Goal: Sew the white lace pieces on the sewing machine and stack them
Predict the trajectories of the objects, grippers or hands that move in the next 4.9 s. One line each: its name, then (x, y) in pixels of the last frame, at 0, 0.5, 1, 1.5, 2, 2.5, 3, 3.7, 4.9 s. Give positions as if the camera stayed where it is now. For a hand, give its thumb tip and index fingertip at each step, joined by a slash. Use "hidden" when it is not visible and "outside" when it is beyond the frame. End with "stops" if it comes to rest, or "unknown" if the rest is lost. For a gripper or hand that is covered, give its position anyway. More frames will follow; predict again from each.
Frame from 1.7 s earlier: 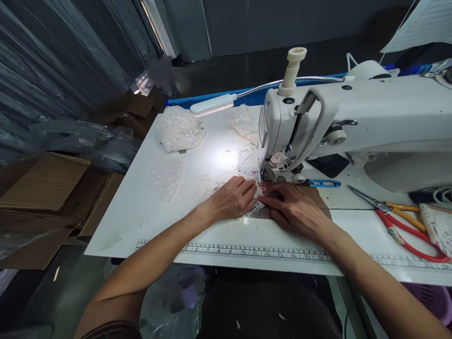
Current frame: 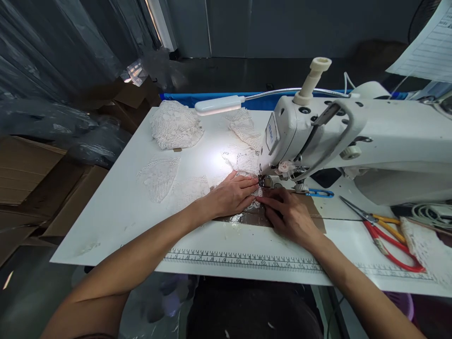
white lace piece: (252, 185) (251, 182) (250, 178) (252, 185) (253, 176) (253, 174) (251, 174) (249, 174) (246, 169)
blue thread snips: (318, 193) (318, 193) (318, 193) (318, 193) (318, 193) (318, 193) (318, 193) (309, 193) (262, 184)
left hand: (255, 199)/(261, 191) (256, 197)/(260, 190) (258, 191)/(261, 184) (252, 183)/(253, 177) (261, 193)/(261, 194) (262, 192)/(258, 195) (260, 200)/(259, 198) (249, 196)/(257, 204) (255, 185)/(255, 170)
right hand: (268, 209)/(257, 202) (269, 209)/(256, 199) (268, 203)/(258, 193) (287, 196)/(282, 193) (283, 192)/(275, 187) (281, 195)/(273, 195) (272, 202)/(259, 192) (312, 199)/(305, 191) (263, 187)/(266, 186)

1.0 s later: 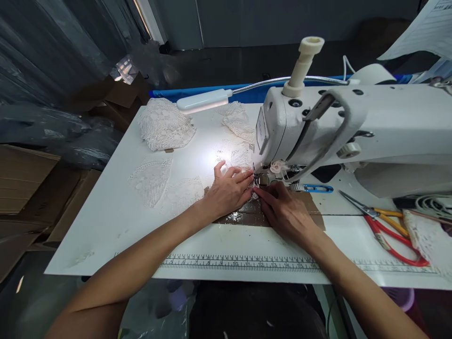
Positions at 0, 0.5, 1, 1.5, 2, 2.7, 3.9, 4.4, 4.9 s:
white lace piece: (245, 177) (246, 185) (248, 174) (248, 173) (245, 173) (243, 173) (240, 168) (241, 172) (244, 166)
blue thread snips: (316, 188) (316, 188) (316, 188) (316, 188) (316, 188) (308, 189) (258, 182) (261, 198) (317, 188)
left hand: (253, 190)/(256, 183) (246, 183)/(247, 176) (256, 193)/(256, 193) (258, 192)/(254, 194) (255, 200)/(255, 197) (244, 196)/(253, 203) (250, 184)/(250, 168) (252, 198)/(250, 189) (257, 193)/(256, 192)
right hand: (264, 203)/(254, 191) (283, 195)/(278, 191) (279, 190)/(271, 185) (278, 193)/(270, 193) (268, 200)/(255, 191) (310, 196)/(302, 187) (259, 186)/(262, 184) (264, 206)/(263, 202) (277, 186)/(275, 190)

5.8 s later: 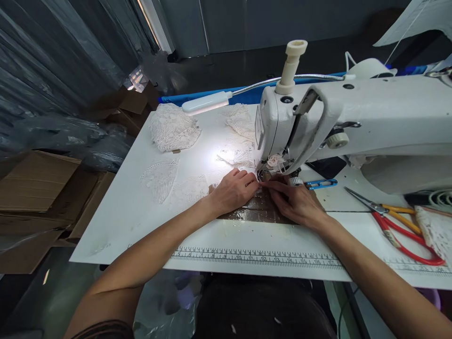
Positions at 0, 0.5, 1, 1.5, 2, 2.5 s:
white lace piece: (245, 166) (245, 167) (243, 166) (241, 164) (240, 161) (239, 157)
left hand: (258, 187)/(252, 190) (256, 195)/(257, 193) (252, 194)/(256, 194) (251, 194)/(256, 192) (252, 194)/(255, 188) (254, 195)/(256, 180)
right hand: (273, 191)/(262, 185) (271, 194)/(259, 186) (271, 199)/(258, 190) (268, 197)/(258, 188) (270, 197)/(260, 186) (284, 176)/(279, 176)

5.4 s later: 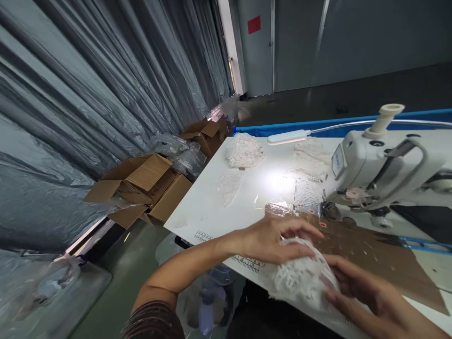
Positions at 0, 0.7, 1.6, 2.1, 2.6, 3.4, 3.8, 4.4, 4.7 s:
white lace piece: (304, 276) (304, 238) (309, 235) (294, 219) (314, 225) (314, 223) (313, 221) (312, 224) (314, 225)
left hand: (318, 260)/(324, 242) (315, 222)/(320, 222) (316, 220)/(312, 226) (320, 203)/(320, 194) (318, 233)/(313, 230) (313, 237)/(313, 237) (311, 230)/(311, 231) stops
right hand: (326, 298)/(308, 260) (346, 226)/(338, 217) (326, 238)/(327, 245) (318, 234)/(319, 222) (333, 235)/(317, 218) (330, 225)/(315, 211) (347, 230)/(327, 216) (330, 229)/(317, 215) (345, 235)/(324, 219)

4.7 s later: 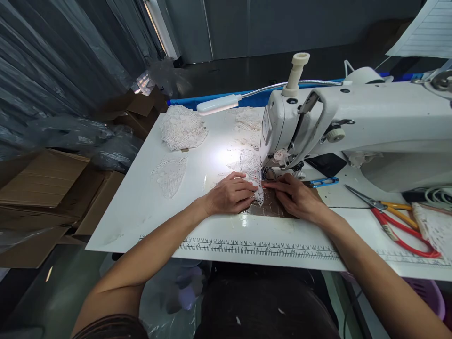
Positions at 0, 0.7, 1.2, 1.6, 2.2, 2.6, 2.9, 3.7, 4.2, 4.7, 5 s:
white lace piece: (256, 192) (255, 190) (255, 191) (256, 191) (253, 189) (255, 189) (255, 189) (255, 182) (256, 179) (255, 178) (255, 176)
left hand: (254, 199)/(255, 200) (254, 199)/(256, 198) (253, 200)/(253, 202) (254, 200)/(255, 200) (255, 202)/(258, 186) (256, 202)/(257, 187) (256, 202)/(258, 188) (260, 190)/(260, 180) stops
right hand: (278, 193)/(264, 184) (276, 206)/(260, 203) (276, 207)/(260, 203) (275, 205)/(259, 201) (272, 204)/(257, 200) (272, 203)/(258, 201) (272, 203)/(258, 200) (272, 197)/(258, 191) stops

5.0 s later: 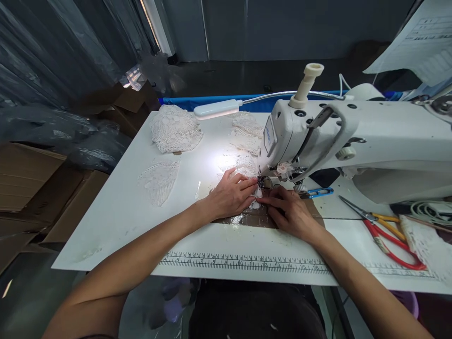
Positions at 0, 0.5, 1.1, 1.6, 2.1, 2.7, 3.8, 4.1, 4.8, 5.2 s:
white lace piece: (252, 185) (251, 183) (249, 176) (247, 169) (249, 172) (248, 173) (249, 172) (247, 173) (244, 168) (242, 168)
blue thread snips: (318, 192) (318, 192) (318, 192) (318, 192) (318, 192) (318, 192) (318, 192) (309, 196) (269, 186) (259, 184)
left hand: (255, 199)/(259, 190) (256, 199)/(260, 190) (256, 200)/(259, 196) (258, 192)/(259, 187) (255, 195)/(257, 196) (254, 199)/(258, 197) (257, 198)/(260, 197) (253, 195)/(259, 202) (256, 186)/(256, 174) (255, 186)/(257, 172)
right hand: (271, 207)/(256, 202) (271, 208)/(256, 200) (270, 208)/(256, 200) (271, 203)/(259, 189) (278, 196)/(270, 190) (269, 207)/(256, 197) (308, 190)/(297, 181) (312, 202)/(306, 197) (271, 192)/(275, 197) (262, 188)/(267, 187)

